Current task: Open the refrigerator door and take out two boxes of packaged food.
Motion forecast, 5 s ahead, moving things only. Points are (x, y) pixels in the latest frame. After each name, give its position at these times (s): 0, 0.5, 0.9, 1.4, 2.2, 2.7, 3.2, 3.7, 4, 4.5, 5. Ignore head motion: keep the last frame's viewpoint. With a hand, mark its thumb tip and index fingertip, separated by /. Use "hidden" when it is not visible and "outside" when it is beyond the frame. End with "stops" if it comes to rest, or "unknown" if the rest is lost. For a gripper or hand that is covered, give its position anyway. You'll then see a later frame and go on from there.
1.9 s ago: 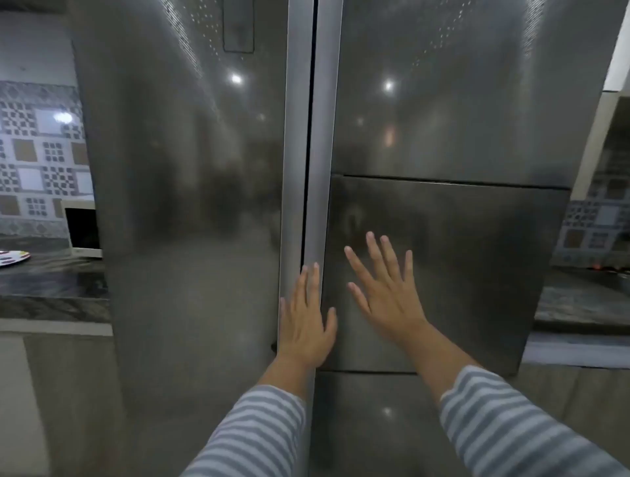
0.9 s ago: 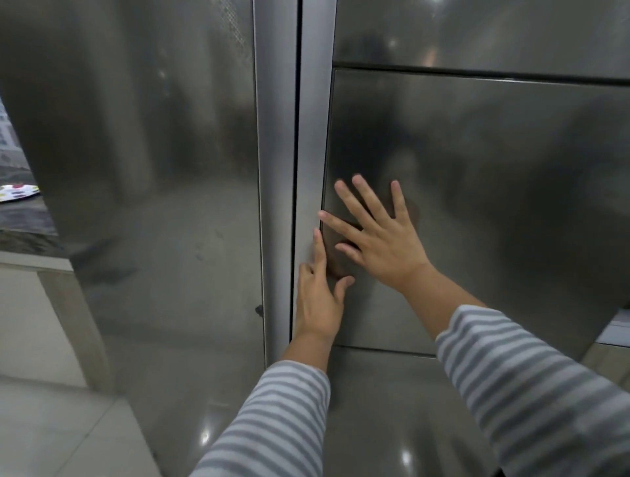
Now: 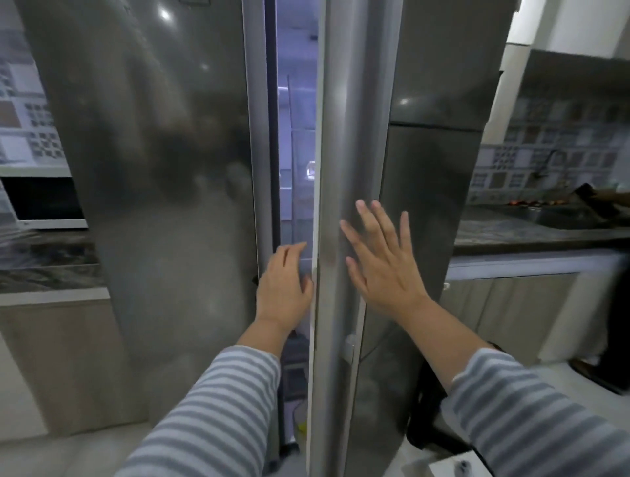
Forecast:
steel refrigerator door with hatch: (399, 236) (443, 209) (513, 225) (564, 244) (493, 247) stops
clear plastic sandwich box: hidden (313, 174) (313, 174) (313, 174) (313, 174) (313, 174) (313, 174) (313, 174) (312, 171) (310, 169) (317, 198)
clear plastic sandwich box: hidden (336, 174) (336, 174) (336, 174) (336, 174) (336, 174) (336, 174) (336, 174) (334, 174) (339, 172) (352, 203)
left hand: (307, 273)/(305, 243) (371, 295)/(327, 231) (459, 325)/(410, 245) (532, 348)/(491, 262) (352, 317)/(346, 296) (312, 296)/(312, 287) (321, 222)/(321, 218) (318, 168)/(312, 160) (323, 176)/(310, 163) (320, 173)/(308, 156) (332, 201)/(314, 181)
right hand: (352, 255)/(347, 217) (371, 268)/(359, 213) (449, 290)/(455, 228) (535, 316)/(537, 245) (401, 326)/(387, 296) (345, 299)/(345, 285) (343, 226)/(344, 220) (333, 168)/(336, 163) (326, 172)/(332, 161) (331, 174)/(338, 157) (343, 204)/(351, 182)

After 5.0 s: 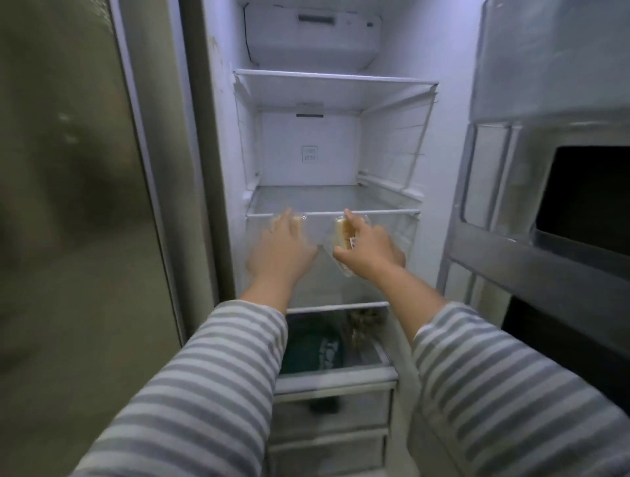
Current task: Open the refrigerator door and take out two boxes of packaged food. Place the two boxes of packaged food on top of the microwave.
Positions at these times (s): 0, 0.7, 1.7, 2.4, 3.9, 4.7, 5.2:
clear plastic sandwich box: (289, 236) outside outside outside outside outside outside
clear plastic sandwich box: (350, 241) (202, 461) outside outside (93, 180) (92, 180) (107, 170)
left hand: (315, 241)/(287, 207) outside outside outside outside outside outside
right hand: (335, 245)/(348, 208) outside/(168, 448) outside outside (7, 170)/(24, 155) outside/(5, 162) outside

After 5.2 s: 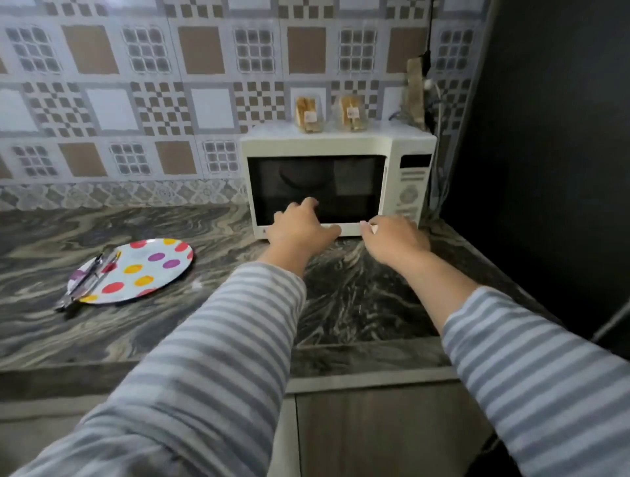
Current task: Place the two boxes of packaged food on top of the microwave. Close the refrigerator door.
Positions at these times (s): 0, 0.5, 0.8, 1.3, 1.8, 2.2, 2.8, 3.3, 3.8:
left hand: (337, 225)/(313, 201) (429, 452)/(410, 436) outside unknown
right hand: (364, 217)/(371, 222) (477, 446)/(477, 447) outside unknown

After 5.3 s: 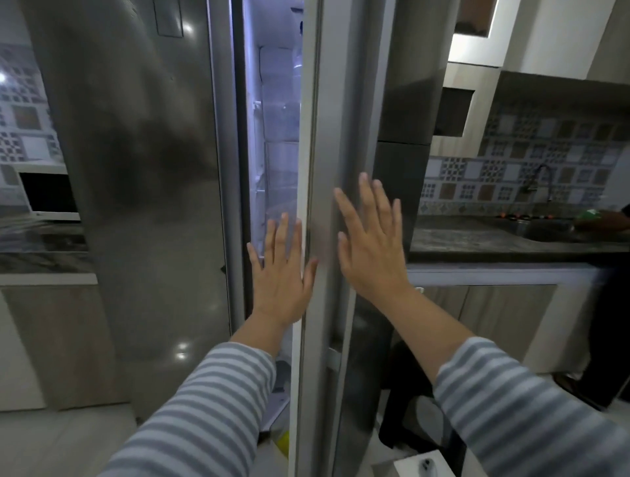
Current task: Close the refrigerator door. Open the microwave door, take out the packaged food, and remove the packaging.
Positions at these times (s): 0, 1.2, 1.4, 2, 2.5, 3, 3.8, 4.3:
steel refrigerator door with hatch: (359, 241) (342, 202) (340, 199) (312, 223) (312, 223) hidden hidden hidden
left hand: (315, 255)/(295, 217) (287, 242)/(269, 208) (286, 241)/(268, 207) (223, 271)/(219, 247) (44, 374)/(44, 367) outside outside (44, 203)/(47, 187)
right hand: (344, 232)/(344, 184) (295, 229)/(285, 199) (295, 227)/(284, 198) (256, 261)/(246, 243) (93, 347)/(87, 349) outside outside (61, 205)/(66, 199)

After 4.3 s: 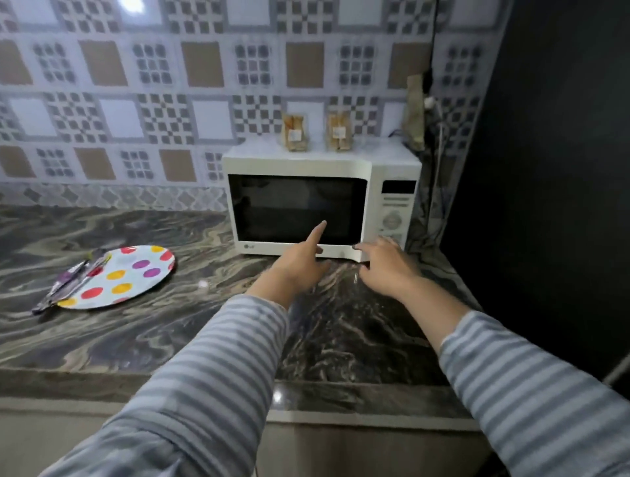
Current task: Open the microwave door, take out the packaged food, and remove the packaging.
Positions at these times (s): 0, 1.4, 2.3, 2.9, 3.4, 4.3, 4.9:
white microwave door with dark window: (297, 208) (282, 212) (291, 222) (296, 234) (263, 261) (239, 281) (163, 250)
left hand: (330, 260)/(322, 218) (369, 229)/(375, 189) (336, 167)/(323, 148) (315, 179)/(308, 162) (217, 191)/(231, 178) (229, 184)/(239, 175) (303, 128)/(296, 106)
right hand: (361, 262)/(354, 242) (389, 227)/(389, 183) (359, 173)/(371, 149) (341, 177)/(346, 168) (199, 217)/(220, 193) (226, 193)/(247, 190) (322, 126)/(329, 114)

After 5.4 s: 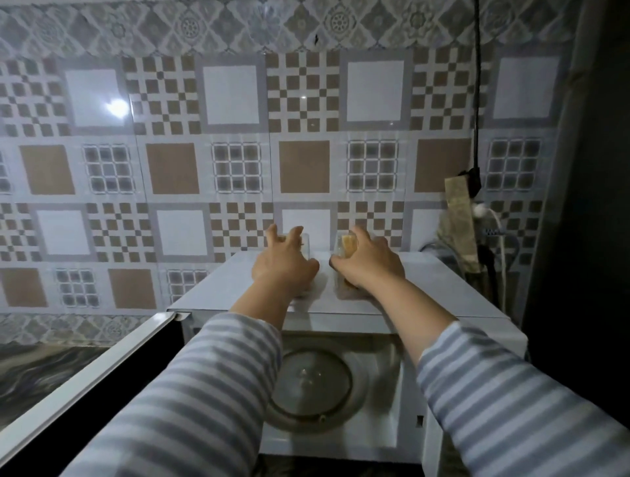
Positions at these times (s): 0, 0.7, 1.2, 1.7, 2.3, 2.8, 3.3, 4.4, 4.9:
clear plastic sandwich box: (295, 259) (290, 339) outside outside outside outside outside outside outside
clear plastic sandwich box: (351, 261) (406, 343) outside outside outside stops
left hand: (312, 259)/(297, 225) (323, 333)/(305, 274) outside outside outside outside outside outside outside
right hand: (330, 254)/(353, 223) (363, 326)/(393, 275) outside outside outside outside outside outside outside

